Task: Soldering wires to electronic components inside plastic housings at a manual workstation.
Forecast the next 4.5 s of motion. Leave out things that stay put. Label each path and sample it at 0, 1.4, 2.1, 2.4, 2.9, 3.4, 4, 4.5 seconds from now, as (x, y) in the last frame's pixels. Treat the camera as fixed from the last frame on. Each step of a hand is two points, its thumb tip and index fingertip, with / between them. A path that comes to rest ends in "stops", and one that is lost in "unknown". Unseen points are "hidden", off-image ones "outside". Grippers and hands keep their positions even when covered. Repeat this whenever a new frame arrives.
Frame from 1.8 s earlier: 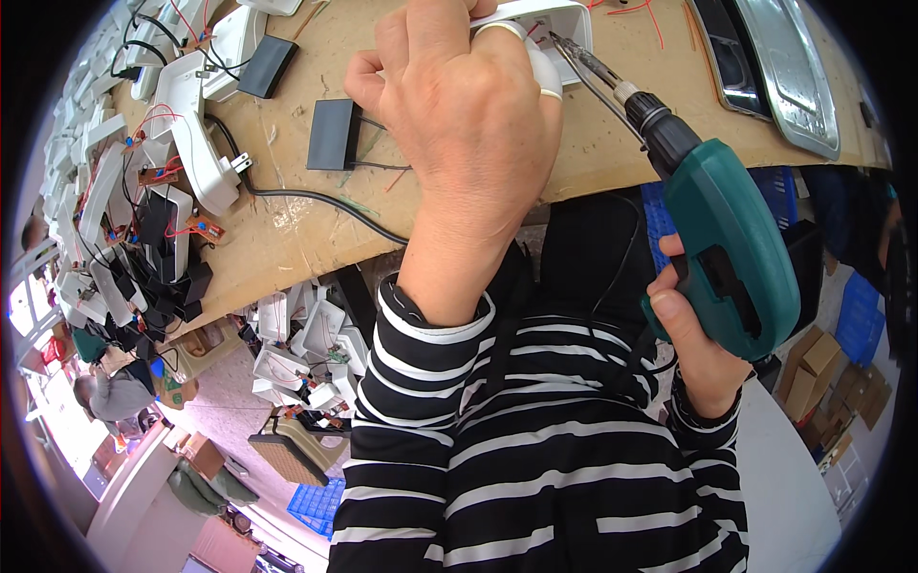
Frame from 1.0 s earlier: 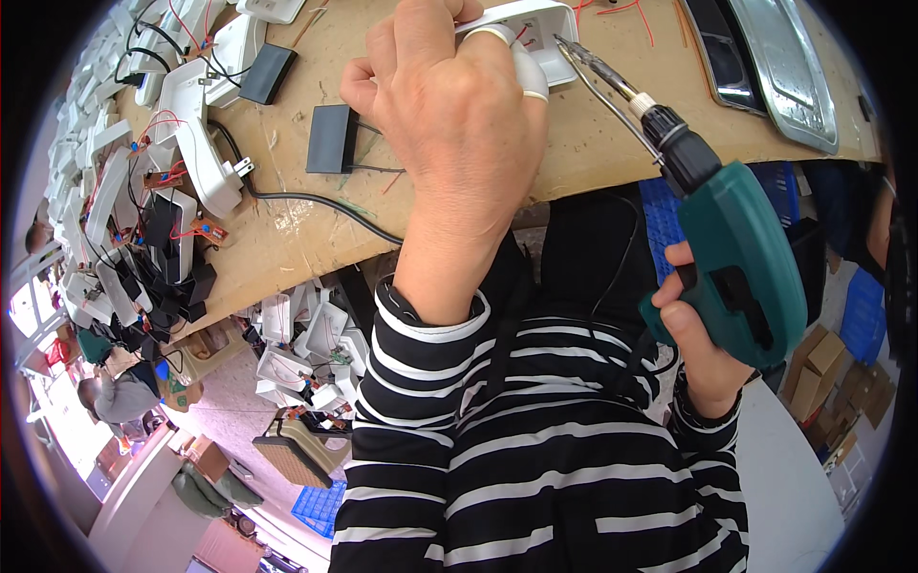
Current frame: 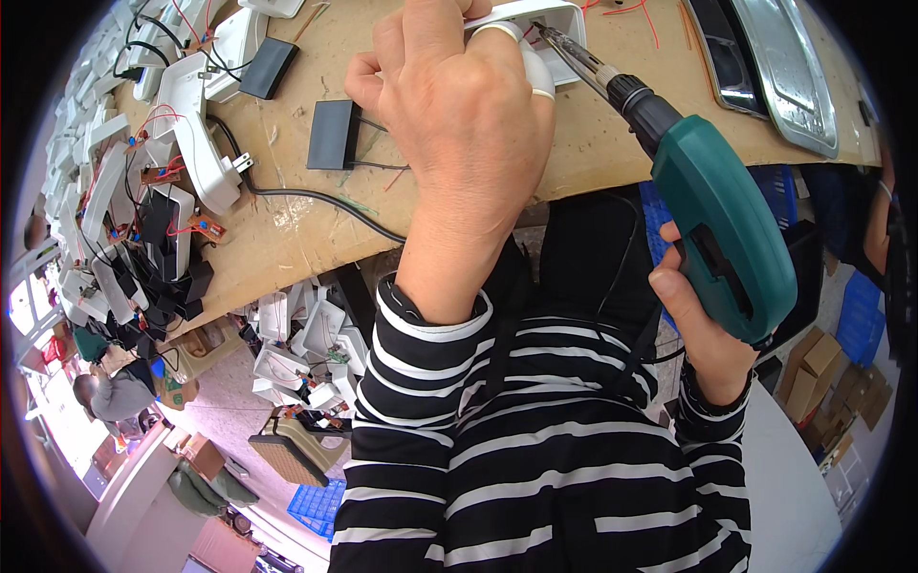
green soldering gun: (716, 211) (773, 250) (760, 259) (757, 260) (736, 241) (722, 206) (722, 204) (731, 220)
left hand: (520, 51)/(512, 40) (520, 50)/(512, 38) (522, 48)/(516, 31) (520, 50)/(515, 33) (521, 51)/(518, 31) (522, 48)/(514, 34) (538, 41)/(527, 29) (520, 49)/(515, 36)
right hand: (654, 274)/(684, 232) (711, 307)/(747, 224) (698, 315)/(727, 237) (694, 319)/(722, 238) (673, 310)/(701, 231) (665, 274)/(697, 196) (668, 272)/(687, 215) (675, 285)/(698, 219)

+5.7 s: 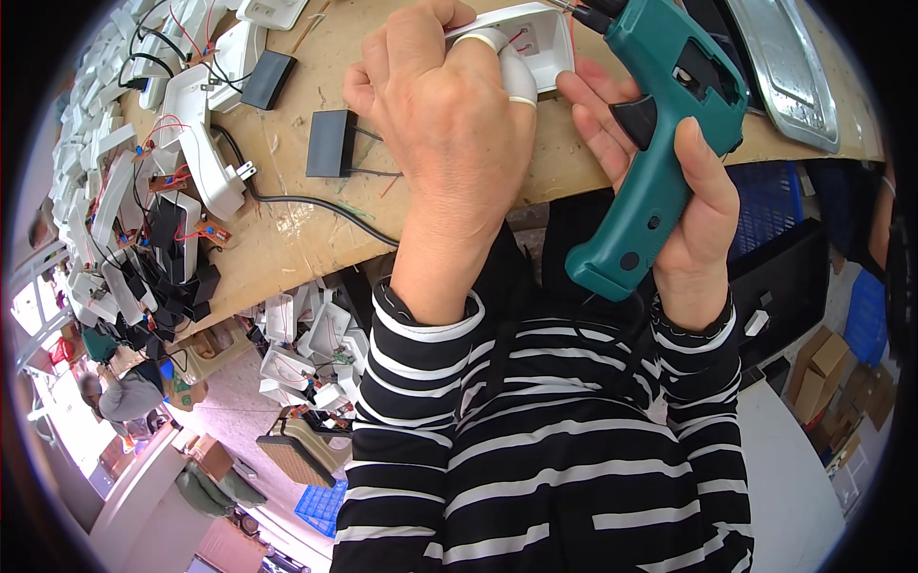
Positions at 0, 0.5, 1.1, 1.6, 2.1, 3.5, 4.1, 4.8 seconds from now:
green soldering gun: (671, 93) (699, 100) (732, 110) (786, 164) (776, 158) (800, 169) (800, 166) (737, 115)
white plastic housing: (511, 53) (507, 52) (503, 48) (151, 363) (280, 382) hidden hidden hidden
white plastic housing: hidden hidden hidden outside outside (445, 79) stops
black module with wired circuit board: (331, 143) (331, 143) (331, 143) (275, 352) hidden hidden hidden hidden
black module with wired circuit board: (268, 79) (268, 79) (268, 79) (268, 79) (268, 79) (268, 79) (268, 79) (231, 172)
left hand: (501, 63)/(498, 43) (499, 61)/(496, 42) (502, 71)/(455, 12) (163, 373)/(153, 333) (288, 388)/(270, 381) (444, 71)/(429, 33) (199, 32)/(202, 21) (161, 104)/(153, 89)

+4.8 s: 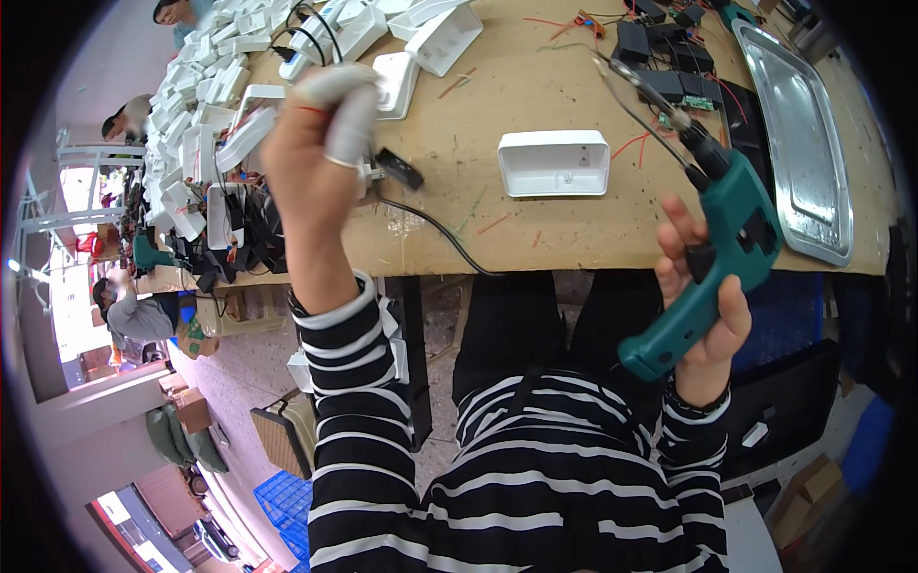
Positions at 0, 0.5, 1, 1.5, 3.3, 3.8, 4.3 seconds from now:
green soldering gun: (737, 226) (702, 197) (697, 193) (748, 336) (705, 294) stops
white plastic housing: (554, 163) (554, 163) (576, 166) (574, 157) hidden (581, 150) (582, 151)
black module with wired circuit board: (399, 169) (459, 180) (449, 190) (450, 180) stops
left hand: (375, 97)/(375, 84) (586, 217)/(592, 199) (567, 203)/(567, 189) (569, 175)/(562, 165) unknown
right hand: (735, 277)/(694, 208) (708, 230)/(660, 174) (704, 224)/(658, 173) (700, 386)/(722, 314) (651, 349)/(687, 283) (648, 353)/(681, 291) (647, 355)/(679, 301)

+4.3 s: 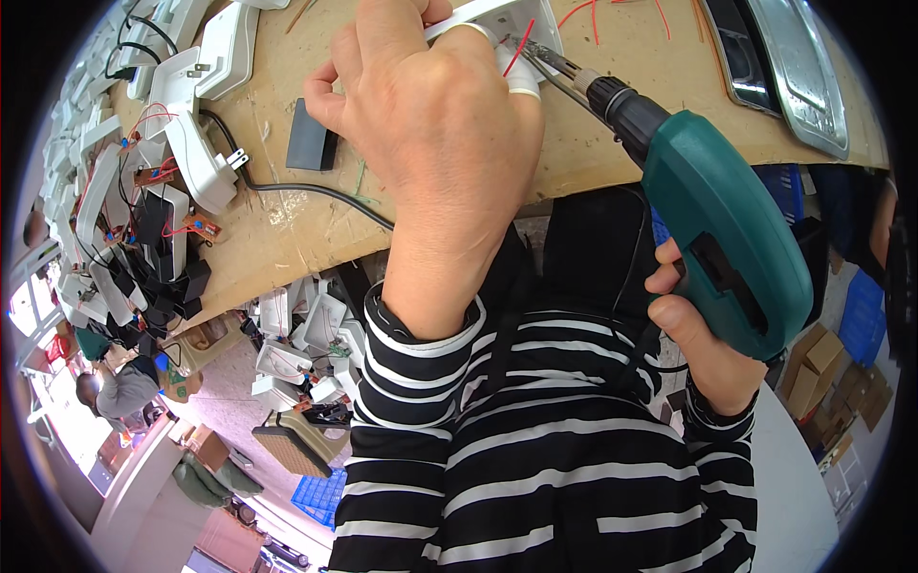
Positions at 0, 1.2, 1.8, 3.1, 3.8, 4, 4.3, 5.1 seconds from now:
green soldering gun: (719, 215) (722, 217) (789, 275) (794, 271) (747, 230) (746, 220) (750, 201) (756, 183)
white plastic housing: (495, 36) (489, 36) (491, 40) (471, 46) (485, 46) (486, 45) stops
left hand: (490, 66)/(470, 59) (490, 64)/(472, 54) (485, 67)/(468, 58) (487, 90)/(488, 74) (472, 59)/(464, 41) (475, 58)/(472, 40) (485, 62)/(485, 42) (488, 57)/(484, 35)
right hand: (654, 309)/(687, 227) (655, 317)/(697, 210) (706, 374)/(744, 252) (735, 343)/(777, 230) (681, 323)/(709, 209) (681, 313)/(712, 197) (686, 298)/(715, 182) (697, 283)/(717, 175)

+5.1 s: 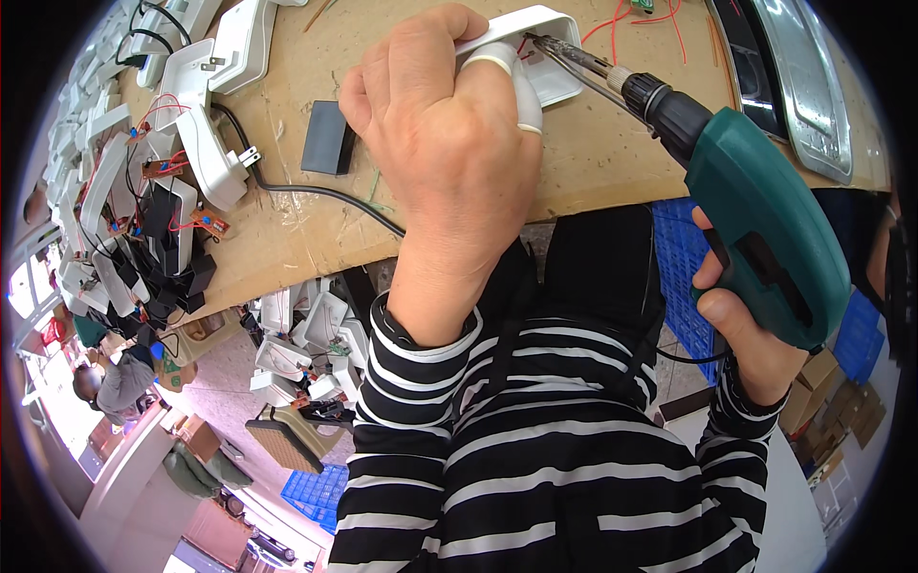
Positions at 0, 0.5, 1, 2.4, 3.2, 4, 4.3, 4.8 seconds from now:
green soldering gun: (760, 211) (772, 208) (773, 206) (765, 211) (767, 231) (813, 280) (815, 292) (812, 299)
left hand: (511, 72)/(510, 50) (507, 75)/(506, 54) (505, 75)/(505, 57) (506, 72)/(504, 54) (509, 69)/(506, 50) (505, 71)/(502, 52) (506, 73)/(503, 49) (575, 63)/(568, 18)
right hand: (698, 303)/(723, 200) (712, 308)/(732, 216) (712, 312)/(731, 221) (698, 307)/(729, 197) (698, 319)/(732, 208) (751, 366)/(775, 246) (755, 371)/(787, 250) (758, 365)/(794, 255)

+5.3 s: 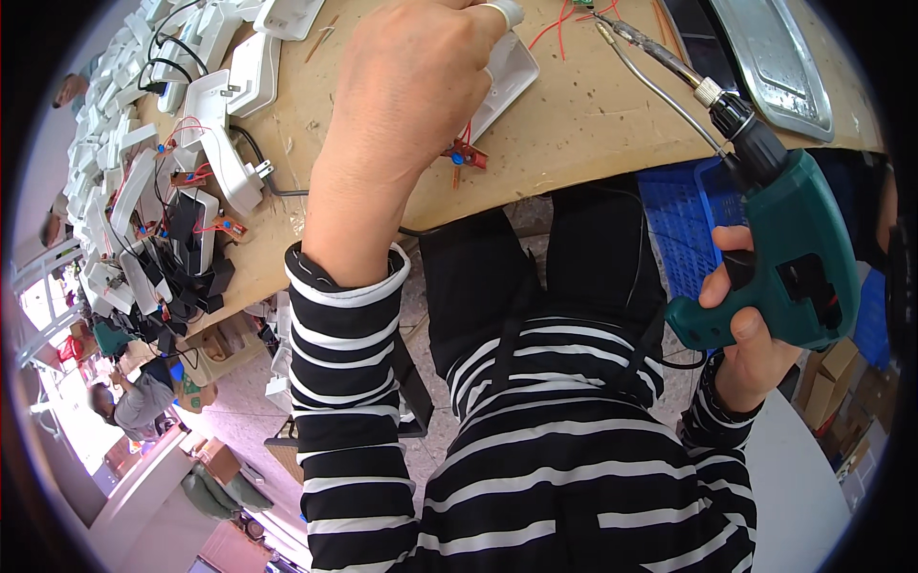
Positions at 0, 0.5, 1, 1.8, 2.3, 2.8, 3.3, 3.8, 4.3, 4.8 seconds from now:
green soldering gun: (793, 239) (793, 243) (791, 246) (759, 227) (802, 240) (776, 198) (761, 189) (757, 192) (759, 198) (759, 229)
white plastic housing: (483, 83) (480, 85) (474, 86) (460, 85) (195, 387) (292, 404) (291, 402) (290, 401) (278, 394) (303, 365)
black module with wired circuit board: hidden hidden hidden (323, 166) (334, 355) (345, 412) (348, 411) (351, 393) (352, 402) (358, 414)
left hand: (490, 29)/(502, 21) (494, 31)/(513, 15) (454, 97)/(430, 54) (438, 99)/(414, 58) (206, 398)/(195, 375) (298, 411)/(284, 404) (297, 408)/(286, 405) (296, 408)/(287, 409) (284, 406)/(276, 391) (293, 394)/(291, 358)
right hand: (747, 314)/(767, 207) (749, 316)/(768, 212) (756, 318)/(765, 217) (707, 287)/(739, 200) (766, 295)/(762, 208) (750, 264)/(736, 175) (740, 261)/(721, 162) (736, 265)/(720, 167) (738, 275)/(717, 177) (730, 309)/(712, 196)

